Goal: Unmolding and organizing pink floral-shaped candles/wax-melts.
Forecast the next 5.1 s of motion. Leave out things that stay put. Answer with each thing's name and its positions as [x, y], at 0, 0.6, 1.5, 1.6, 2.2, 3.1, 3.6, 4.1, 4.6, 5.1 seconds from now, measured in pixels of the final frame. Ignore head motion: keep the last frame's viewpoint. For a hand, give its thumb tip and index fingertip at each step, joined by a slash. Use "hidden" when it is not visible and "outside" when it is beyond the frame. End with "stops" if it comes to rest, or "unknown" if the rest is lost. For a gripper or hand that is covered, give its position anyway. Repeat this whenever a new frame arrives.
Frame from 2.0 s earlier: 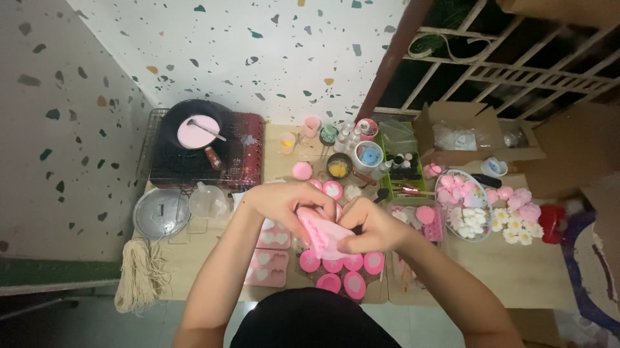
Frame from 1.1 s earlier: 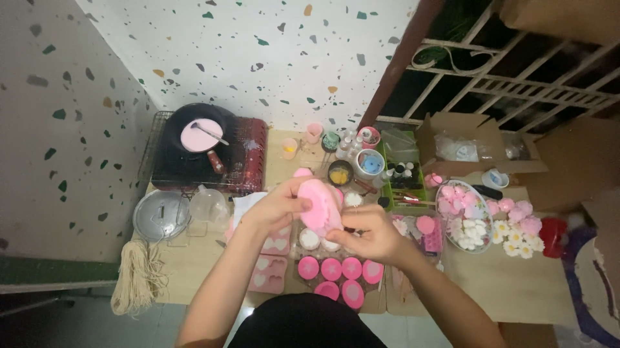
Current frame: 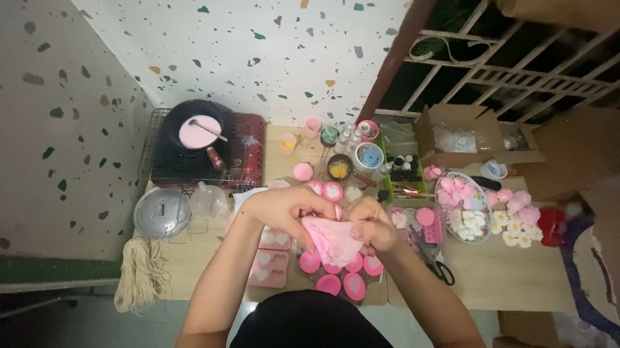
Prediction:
pale pink silicone rose mold: [335, 240] [324, 203] [331, 239] [331, 239] [335, 236] [321, 231] [328, 263] [324, 240] [322, 203] [323, 243]
pink rose candle: [319, 213] [322, 200] hidden hidden hidden hidden hidden hidden [316, 207] [314, 240]
left hand: [310, 255]/[330, 233] [321, 216]/[335, 192] [308, 254]/[328, 228] [307, 253]/[328, 227] [309, 249]/[330, 227] [312, 249]/[330, 227] [303, 274]/[329, 254] [299, 260]/[319, 238] [322, 207]/[330, 192] [310, 260]/[330, 234]
right hand: [355, 232]/[368, 244] [328, 221]/[349, 211] [347, 246]/[368, 247] [348, 245]/[369, 248] [358, 237]/[372, 240] [334, 251]/[357, 242] [345, 276]/[370, 267] [347, 249]/[372, 241] [345, 215]/[340, 202] [339, 264]/[366, 242]

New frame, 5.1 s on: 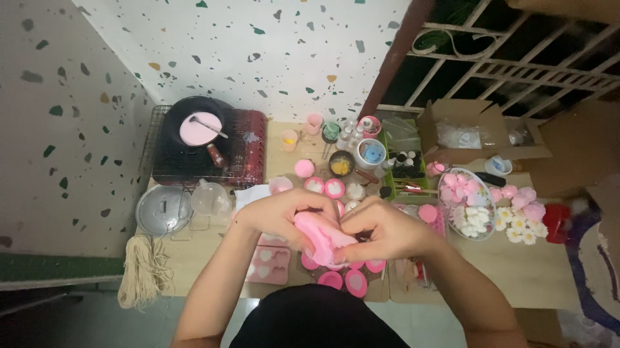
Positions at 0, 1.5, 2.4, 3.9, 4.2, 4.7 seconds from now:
pale pink silicone rose mold: [325, 238] [327, 217] [327, 196] [326, 178] [338, 175] [336, 186]
pink rose candle: [316, 235] hidden [323, 196] [324, 181] [342, 182] [342, 193]
left hand: [311, 255]/[332, 229] [317, 232]/[336, 210] [322, 199]/[335, 180] [324, 192]/[329, 177] [327, 185]/[334, 174] [326, 192]/[327, 186]
right hand: [340, 259]/[368, 238] [340, 235]/[363, 229] [332, 227]/[348, 221] [353, 197]/[357, 181] [333, 204]/[350, 172] [333, 209]/[353, 172]

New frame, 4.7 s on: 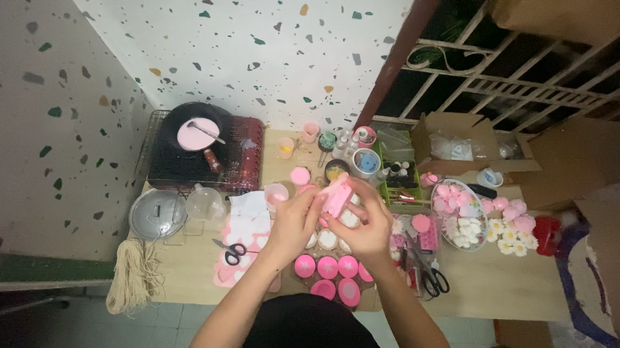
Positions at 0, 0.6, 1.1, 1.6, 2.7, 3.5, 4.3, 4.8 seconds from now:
pale pink silicone rose mold: [332, 193] [334, 197] [334, 203] [332, 207] [329, 209] [328, 206] [264, 179] [279, 203]
pink rose candle: [338, 200] [347, 207] [346, 213] [347, 215] [351, 217] [358, 219] [376, 222] [379, 209]
left hand: [322, 199]/[323, 193] [333, 212]/[330, 201] [329, 209]/[332, 206] [331, 208]/[343, 206] [326, 204]/[339, 190] [322, 197]/[337, 182] [283, 177]/[283, 188] [274, 199]/[281, 202]
right hand: [328, 216]/[349, 180] [340, 220]/[348, 186] [337, 228]/[347, 191] [340, 229]/[347, 196] [343, 230]/[355, 199] [343, 232]/[364, 202] [382, 243]/[378, 200] [406, 206]/[377, 187]

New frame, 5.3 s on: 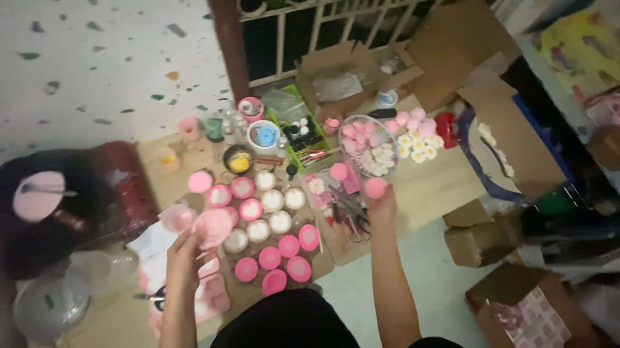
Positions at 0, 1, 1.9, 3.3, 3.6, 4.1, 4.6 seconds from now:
pale pink silicone rose mold: [212, 228] [229, 230] [219, 261] [269, 276] [317, 256] [354, 231] [367, 215]
pink rose candle: [376, 189] [379, 188] [339, 178] [333, 185] [349, 173] [392, 178] [396, 169]
left hand: [198, 233]/[204, 231] [216, 235]/[222, 232] [211, 272]/[216, 268] [266, 287]/[267, 280] [310, 263]/[312, 259] [345, 229]/[344, 224] [362, 217]/[360, 211]
right hand: [391, 185]/[380, 179] [384, 187]/[384, 184] [343, 179]/[347, 173] [337, 188]/[338, 185] [358, 182]/[354, 173] [398, 178]/[397, 175] [416, 171]/[415, 168]

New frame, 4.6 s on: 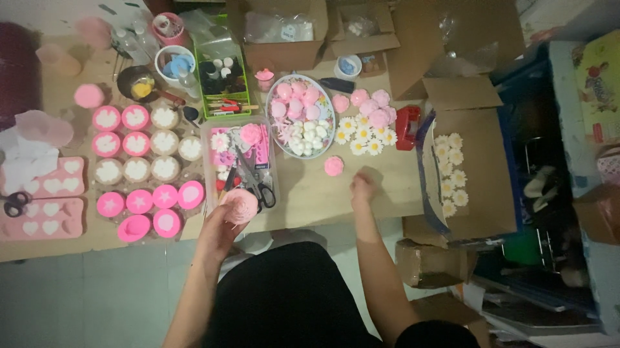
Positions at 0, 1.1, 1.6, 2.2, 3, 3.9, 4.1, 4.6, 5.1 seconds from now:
pale pink silicone rose mold: [238, 206] [251, 191] [236, 232] [215, 254] [228, 238] [228, 237] [224, 236] [220, 244] [221, 241]
pink rose candle: [251, 133] [251, 133] [251, 133] [243, 134] [228, 125] [232, 124] [247, 125] [353, 164] [345, 162]
left hand: [227, 206]/[235, 199] [238, 185]/[253, 180] [227, 229]/[230, 225] [205, 253]/[213, 250] [218, 235]/[225, 234] [218, 235]/[225, 233] [215, 236]/[222, 233] stops
right hand: [356, 176]/[358, 172] [269, 189]/[266, 180] [263, 173]/[269, 165] [249, 148]/[241, 123] [235, 154]/[234, 102] [242, 154]/[247, 103] [256, 153]/[262, 107] [347, 173]/[358, 156] [341, 176]/[351, 156]

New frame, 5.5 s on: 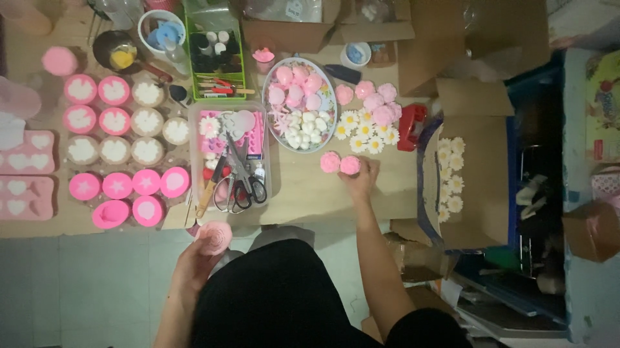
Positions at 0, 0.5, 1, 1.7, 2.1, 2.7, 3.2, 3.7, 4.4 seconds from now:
pale pink silicone rose mold: [214, 238] [216, 235] [210, 238] [207, 233] [211, 229] [216, 218] [195, 222] [168, 210] [75, 151]
pink rose candle: [330, 162] [330, 162] [330, 162] [323, 166] [342, 145] [335, 175] [312, 170] [319, 151] hidden
pink rose candle: [350, 165] [349, 166] [242, 135] [233, 122] stops
left hand: [205, 237]/[212, 231] [209, 235]/[215, 228] [202, 239]/[209, 233] [199, 233]/[206, 227] [203, 230]/[206, 220] [209, 218]/[213, 209] [186, 224]/[178, 217] [151, 216]/[162, 203] [69, 156]/[66, 155]
right hand: [340, 173]/[358, 157] [338, 169]/[354, 157] [241, 146]/[251, 121] [311, 170]/[334, 158] [323, 148]/[354, 133] [305, 197]/[353, 141] [301, 179]/[307, 167] [311, 154]/[317, 144] [130, 169]/[135, 166]

